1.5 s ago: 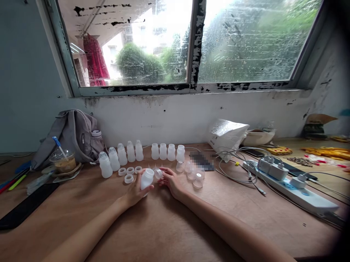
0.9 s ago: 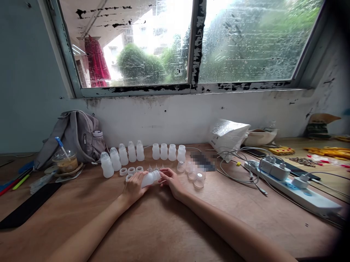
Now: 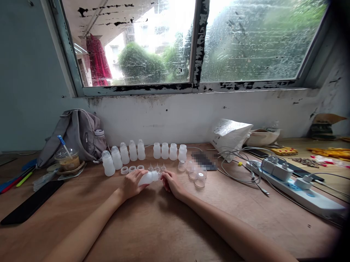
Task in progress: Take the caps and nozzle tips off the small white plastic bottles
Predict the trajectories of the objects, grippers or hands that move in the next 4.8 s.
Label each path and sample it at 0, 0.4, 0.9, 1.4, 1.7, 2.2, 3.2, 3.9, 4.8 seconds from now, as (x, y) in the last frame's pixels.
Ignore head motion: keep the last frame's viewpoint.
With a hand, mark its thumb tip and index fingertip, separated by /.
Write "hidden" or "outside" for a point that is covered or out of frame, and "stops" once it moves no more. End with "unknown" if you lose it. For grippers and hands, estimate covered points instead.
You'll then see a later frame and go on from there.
white plastic bottle: (146, 179) (146, 180) (147, 182) (146, 181) (149, 183) (150, 193) (149, 180) (147, 179) (150, 182)
white collar with clear nozzle tip: (155, 175) (155, 177) (155, 179) (154, 177) (158, 179) (162, 185) (157, 174) (156, 173) (160, 177)
clear plastic cap: (182, 166) (182, 166) (182, 166) (182, 166) (182, 166) (182, 166) (180, 169) (165, 168) (163, 174)
left hand: (148, 184)/(149, 173) (147, 185)/(149, 173) (150, 187)/(151, 175) (150, 187)/(152, 175) (153, 189)/(153, 175) (158, 194)/(160, 191) (149, 186)/(152, 171) (149, 185)/(150, 169) (150, 188)/(152, 173)
right hand: (162, 171)/(163, 180) (161, 172)/(162, 180) (161, 171)/(165, 183) (156, 182)/(154, 176) (157, 178)/(163, 188) (159, 177)/(165, 187) (179, 168)/(181, 166) (170, 163)/(168, 163) (165, 169)/(169, 175)

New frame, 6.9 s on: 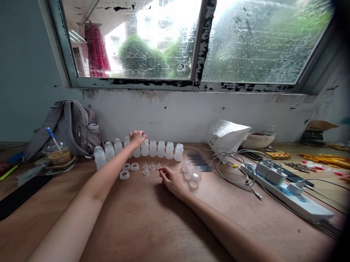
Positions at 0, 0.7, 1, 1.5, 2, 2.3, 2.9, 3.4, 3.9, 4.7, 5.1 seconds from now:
white screw collar: (124, 175) (124, 175) (124, 175) (124, 174) (124, 173) (137, 178) (141, 183) (142, 184) (155, 176) (158, 177) (158, 177)
clear nozzle tip: (145, 172) (145, 172) (145, 172) (145, 172) (145, 173) (141, 186) (141, 184) (142, 184) (155, 175) (158, 176) (158, 176)
left hand: (147, 136)/(145, 135) (147, 138)/(145, 137) (147, 137)/(145, 133) (130, 174)/(129, 173) (129, 174)/(126, 171) (138, 181)/(137, 174) (143, 187)/(145, 177) (143, 181)/(143, 180) (154, 170)/(156, 171) (157, 179)/(159, 174) (156, 181)/(160, 177)
right hand: (160, 171)/(158, 172) (160, 172)/(158, 173) (159, 172)/(157, 174) (153, 183)/(150, 179) (146, 185)/(142, 176) (149, 195)/(142, 191) (151, 187)/(146, 188) (152, 187)/(148, 186) (159, 177)/(158, 175) stops

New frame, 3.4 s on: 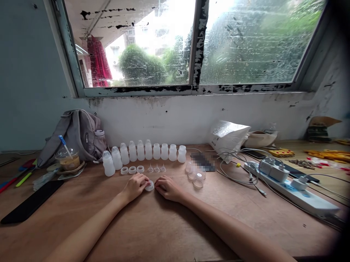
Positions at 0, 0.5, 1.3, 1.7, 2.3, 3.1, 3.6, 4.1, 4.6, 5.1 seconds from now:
white plastic bottle: (156, 151) (156, 151) (156, 151) (156, 151) (156, 151) (152, 169) (155, 181) (155, 180) (159, 181) (155, 179)
white screw collar: (149, 186) (161, 177) (164, 178) (164, 178) (170, 172) (171, 175) (168, 171) (163, 175) (168, 179) (162, 176)
clear nozzle tip: (149, 186) (161, 176) (164, 177) (164, 177) (169, 172) (171, 174) (169, 170) (165, 173) stops
left hand: (150, 182)/(150, 181) (160, 172)/(161, 173) (163, 180)/(165, 175) (162, 182)/(166, 178) (162, 163)/(162, 158) (151, 164)/(153, 163) (160, 184)/(154, 167) (153, 185)/(157, 173) (152, 185)/(160, 176) (151, 184)/(157, 173)
right hand: (159, 188)/(155, 187) (165, 178)/(163, 176) (166, 177)/(166, 175) (166, 178)/(165, 176) (171, 176)/(166, 170) (172, 176)/(167, 175) (172, 171)/(168, 165) (168, 174)/(166, 172) (170, 171)/(174, 185) (170, 174)/(172, 179)

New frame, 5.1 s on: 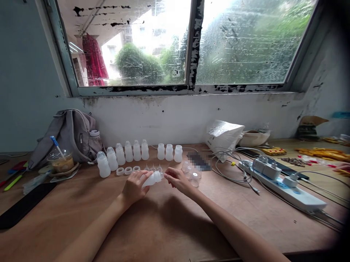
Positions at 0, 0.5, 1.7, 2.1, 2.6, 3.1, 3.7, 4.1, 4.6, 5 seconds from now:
white plastic bottle: (150, 180) (152, 181) (154, 187) (155, 188) (151, 183) (151, 182) (151, 183) (152, 184) (154, 190) (153, 192)
white screw collar: (158, 176) (159, 178) (163, 185) (164, 186) (160, 178) (160, 177) (161, 179) (162, 179) (166, 187) (166, 191)
clear nozzle tip: (162, 175) (163, 177) hidden hidden (164, 175) (164, 175) (165, 176) (166, 177) (171, 186) (172, 190)
clear plastic cap: (195, 176) (195, 176) (195, 176) (195, 176) (194, 175) (173, 166) (168, 174) (167, 176) (172, 186) (172, 190)
left hand: (147, 185)/(153, 173) (148, 186)/(154, 173) (153, 192)/(159, 179) (157, 193)/(161, 179) (155, 187)/(154, 174) (155, 186)/(153, 176) (156, 188)/(155, 177) (156, 189)/(155, 177) (157, 195)/(158, 182) (157, 197)/(159, 185)
right hand: (165, 174)/(167, 180) (165, 173)/(169, 179) (159, 192)/(163, 186) (162, 187)/(171, 191) (190, 174)/(195, 174) (178, 165)/(177, 165) (171, 172)/(170, 172) (171, 173)/(169, 173) (172, 165)/(169, 178) (169, 167)/(161, 183)

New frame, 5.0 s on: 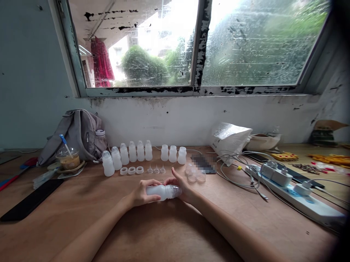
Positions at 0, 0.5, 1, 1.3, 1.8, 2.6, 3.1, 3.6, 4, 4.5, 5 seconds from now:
white plastic bottle: (156, 193) (157, 194) (157, 196) (161, 194) (162, 183) (159, 173) (156, 152) stops
white screw collar: (170, 192) (170, 194) (171, 196) (172, 191) (170, 173) (165, 161) (156, 143) stops
clear nozzle tip: (175, 191) (175, 194) (176, 196) (178, 189) (172, 171) (167, 157) hidden hidden hidden (155, 141) (155, 141)
clear plastic cap: (176, 191) (175, 194) (176, 196) (178, 189) (172, 171) (166, 159) (157, 141) stops
white screw collar: (139, 170) (139, 170) (139, 170) (139, 170) (139, 170) (139, 170) (139, 170) (139, 170) (140, 171) (146, 174) (148, 173)
clear nozzle tip: (162, 170) (162, 170) (162, 170) (162, 170) (162, 170) (162, 170) (162, 170) (162, 170) (162, 170) (162, 172) (151, 183)
left hand: (160, 198)/(162, 186) (162, 200)/(163, 188) (162, 202)/(163, 188) (163, 199)/(166, 183) (160, 187)/(161, 182) (157, 187)/(155, 176) (140, 175)/(139, 168) (141, 176)/(140, 169) (141, 176)/(142, 172) (146, 178)/(147, 175) (148, 176)/(149, 170)
right hand: (173, 168)/(164, 184) (174, 169)/(168, 187) (172, 171)/(168, 188) (176, 169)/(172, 181) (177, 166)/(171, 169) (165, 161)/(167, 155) (156, 143)/(156, 139) (156, 144)/(155, 140) (154, 145)/(154, 139) (163, 173)/(163, 170) (153, 186)/(149, 182)

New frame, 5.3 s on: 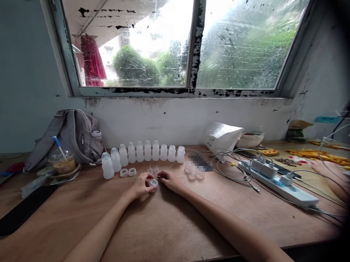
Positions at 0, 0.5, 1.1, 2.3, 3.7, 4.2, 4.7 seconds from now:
white plastic bottle: (164, 153) (164, 153) (164, 153) (164, 153) (168, 164) (171, 180) (168, 179)
clear nozzle tip: (154, 183) (154, 185) (156, 177) (153, 175) (155, 179) (153, 181) (152, 181)
left hand: (155, 187)/(154, 179) (154, 180)/(154, 181) (155, 176)/(155, 176) (151, 179)/(152, 176) (155, 185)/(157, 177) (156, 188)/(158, 176) (159, 186)/(155, 178)
right hand: (161, 178)/(157, 175) (161, 180)/(156, 176) (159, 177)/(159, 176) (158, 177)/(157, 172) (169, 172)/(170, 166) (172, 178)/(170, 176) (169, 185)/(167, 175)

